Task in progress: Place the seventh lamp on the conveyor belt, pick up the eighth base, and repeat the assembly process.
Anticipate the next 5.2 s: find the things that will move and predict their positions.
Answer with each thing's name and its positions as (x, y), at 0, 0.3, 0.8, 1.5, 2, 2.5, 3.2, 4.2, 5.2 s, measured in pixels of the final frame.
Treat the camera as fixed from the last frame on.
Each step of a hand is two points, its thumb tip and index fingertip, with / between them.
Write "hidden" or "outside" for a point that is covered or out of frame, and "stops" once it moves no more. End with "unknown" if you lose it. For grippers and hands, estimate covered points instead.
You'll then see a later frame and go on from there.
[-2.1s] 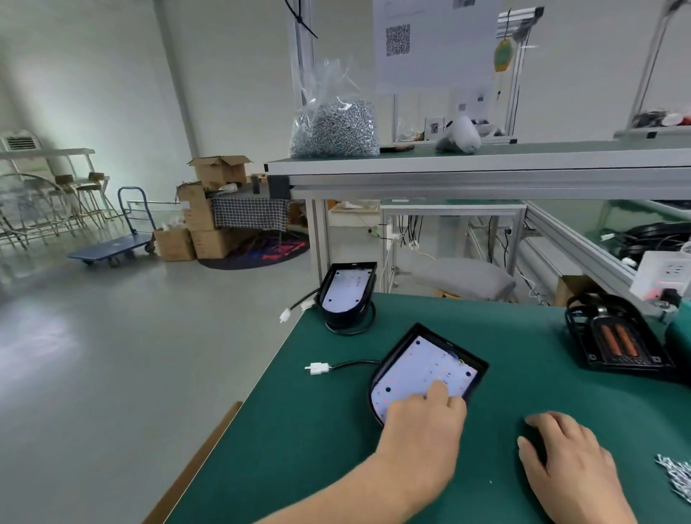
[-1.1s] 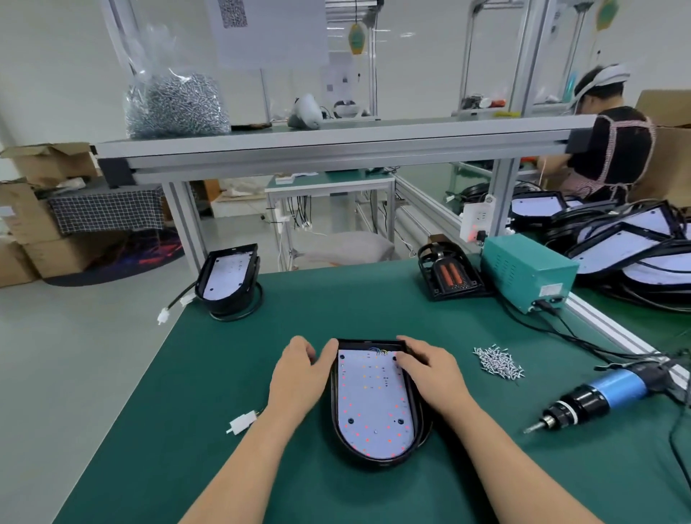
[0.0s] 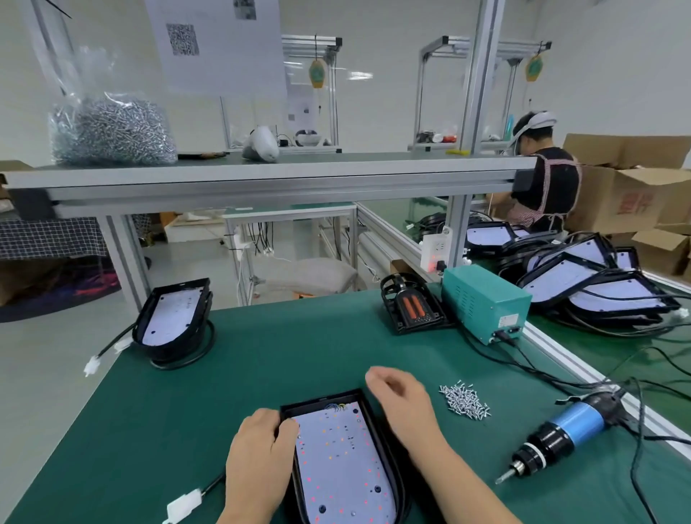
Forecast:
black lamp base with white LED board and cable: (341, 462) (342, 461) (343, 451) (346, 469) (346, 469) (346, 469) (346, 469) (346, 469) (348, 477)
black lamp cover with orange strips: (412, 304) (409, 305) (410, 302) (420, 326) (420, 325) (414, 327) (397, 328) (382, 332) (343, 458)
black lamp cover with orange strips: hidden hidden hidden hidden hidden (396, 338) (430, 328) hidden (393, 331)
left hand: (285, 413)/(277, 437) (286, 413)/(280, 436) (289, 413)/(285, 432) (287, 415)/(281, 439) (286, 415)/(279, 440) (287, 415)/(281, 440) (288, 415)/(279, 439) (284, 408)/(282, 436) (280, 398)/(284, 436)
right hand: (366, 376)/(366, 370) (421, 313)/(426, 318) (416, 317)/(421, 320) (432, 349)/(432, 348) (434, 344)/(431, 345) (442, 343)/(435, 343) (401, 353)/(424, 349) (424, 300)/(412, 306) (341, 387)/(334, 388)

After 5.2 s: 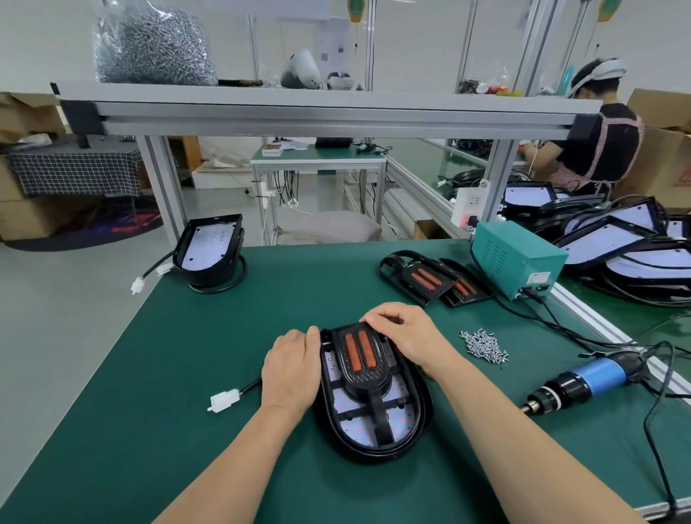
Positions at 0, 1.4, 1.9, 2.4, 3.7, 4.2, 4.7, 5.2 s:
black lamp cover with orange strips: (367, 378) (382, 378) stops
blue and black electric screwdriver: (594, 378) (577, 369) (574, 349) (584, 353) (572, 349) (529, 317) (505, 309) (502, 305)
thin metal screwdriver bit: hidden (513, 413) (514, 423) (522, 422) (486, 364) (426, 339) (401, 349) (395, 347)
small silver screw: hidden hidden hidden hidden (472, 331) (416, 343) (388, 354) (380, 354)
left hand: (310, 324)/(312, 357) (327, 326)/(327, 346) (418, 307)/(419, 307) (467, 346)/(479, 346) (463, 332)/(470, 323) (412, 362)/(423, 351) (385, 364)/(393, 355) (377, 363)/(381, 351)
right hand: (367, 321)/(360, 321) (554, 351)/(623, 351) (561, 340)/(611, 349) (594, 309)/(574, 317) (591, 309)/(577, 321) (539, 275)/(545, 285) (511, 264)/(515, 273) (509, 257)/(511, 267)

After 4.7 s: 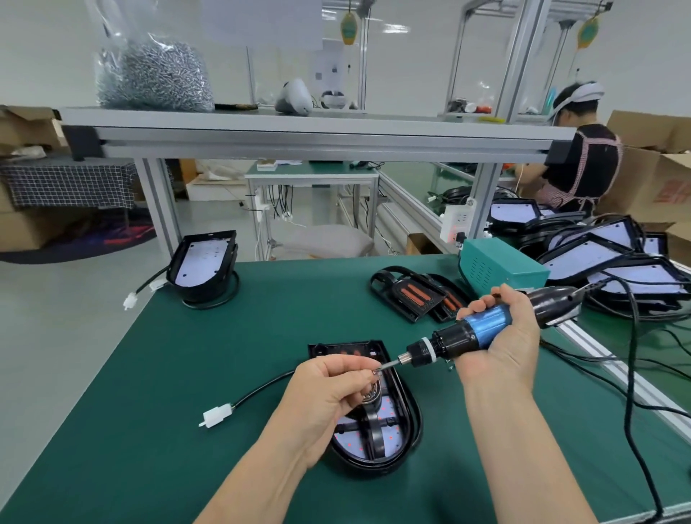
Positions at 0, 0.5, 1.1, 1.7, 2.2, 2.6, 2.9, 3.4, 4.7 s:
blue and black electric screwdriver: (487, 325) (483, 322) (480, 325) (475, 313) (455, 264) (419, 260) (414, 263) (398, 260) (445, 261)
thin metal screwdriver bit: (389, 365) (383, 363) (382, 370) (380, 369) (387, 334) (380, 342) stops
small silver screw: (376, 371) (368, 370) (370, 375) (367, 374) (379, 340) (375, 349) (373, 353) hidden hidden
left hand: (373, 380)/(380, 371) (365, 380)/(369, 368) (367, 384)/(371, 372) (362, 381)/(373, 356) (384, 368)/(364, 342) stops
right hand: (491, 283)/(495, 291) (488, 277)/(491, 286) (485, 281)/(487, 289) (476, 270)/(477, 277) (446, 226)/(456, 236) (403, 231)/(413, 239) (395, 237)/(404, 245) (376, 238)/(385, 243) (426, 227)/(434, 234)

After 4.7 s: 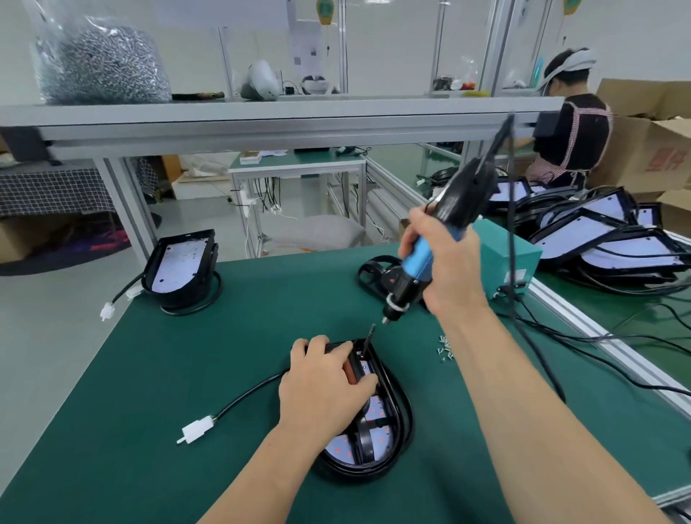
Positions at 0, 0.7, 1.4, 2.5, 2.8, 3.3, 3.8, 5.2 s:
black lamp cover with orange strips: (361, 404) (364, 419) stops
blue and black electric screwdriver: (430, 251) (535, 338) (481, 302) (485, 303) (472, 309) (495, 305) (491, 316) (540, 330)
thin metal screwdriver bit: (368, 338) (368, 338) (380, 323) (403, 343) (404, 346) (405, 352) (409, 371) (475, 365)
left hand: (370, 371)/(352, 339) (377, 363)/(355, 337) (379, 323)/(370, 331) (407, 339)/(383, 361) (414, 359)/(407, 318) (402, 359)/(404, 392) (399, 374)/(401, 405) (480, 365)/(465, 380)
right hand: (407, 215)/(416, 222) (552, 299)/(539, 312) (498, 261)/(485, 275) (499, 260)/(484, 275) (479, 264)/(463, 275) (503, 258)/(494, 274) (495, 268)/(487, 279) (541, 292)/(538, 305)

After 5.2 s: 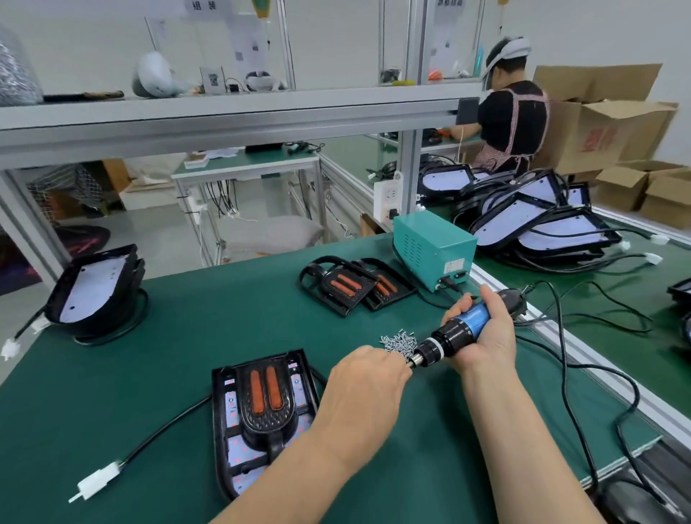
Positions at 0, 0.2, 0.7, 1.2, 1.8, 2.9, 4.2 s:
blue and black electric screwdriver: (473, 321) (483, 326) (499, 329) (501, 329) (477, 298) (336, 269) (305, 272)
thin metal screwdriver bit: (409, 365) (406, 365) (421, 354) (426, 355) (388, 338) (295, 357) (286, 363)
left hand: (409, 367)/(393, 384) (401, 387)/(373, 355) (384, 353)/(367, 350) (369, 362)/(377, 364) (311, 374)/(315, 367) (270, 383)/(263, 399) (272, 385)/(260, 402)
right hand: (471, 282)/(470, 295) (490, 287)/(485, 300) (501, 294)/(503, 302) (505, 295)/(504, 304) (475, 260)/(483, 273) (315, 243)/(327, 249) (276, 252)/(286, 253)

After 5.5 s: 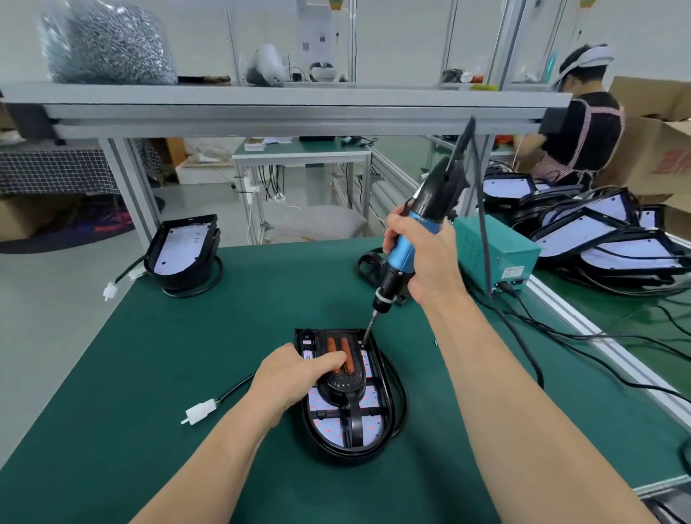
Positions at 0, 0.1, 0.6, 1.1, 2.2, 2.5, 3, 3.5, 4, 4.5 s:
black lamp base with white LED board and cable: (345, 394) (346, 394) (347, 392) (346, 393) (358, 397) (360, 397) (366, 394) stops
black lamp cover with orange strips: (343, 382) (343, 382) (345, 380) (344, 381) (355, 385) (356, 385) (361, 382) stops
blue and black electric screwdriver: (410, 243) (422, 236) (424, 238) (403, 240) (409, 238) (440, 234) (465, 240) (460, 260) (453, 273) (457, 276)
thin metal screwdriver bit: (369, 327) (369, 327) (371, 326) (363, 330) (372, 319) (367, 308) (380, 307) (381, 328) (377, 330) (373, 332)
left hand: (347, 355)/(333, 363) (346, 354)/(330, 364) (345, 352)/(325, 365) (345, 353)/(327, 367) (381, 323)/(371, 328) (375, 316)/(353, 334) (386, 312)/(358, 327) (389, 337)/(353, 344) (394, 348)/(374, 363) (367, 334)/(364, 362)
right hand: (386, 220)/(398, 218) (399, 210)/(409, 209) (402, 216)/(414, 216) (380, 219)/(389, 220) (385, 215)/(394, 216) (424, 202)/(434, 207) (453, 205)/(461, 211) (450, 222)/(457, 226) (442, 233)/(452, 239) (445, 242)/(456, 251)

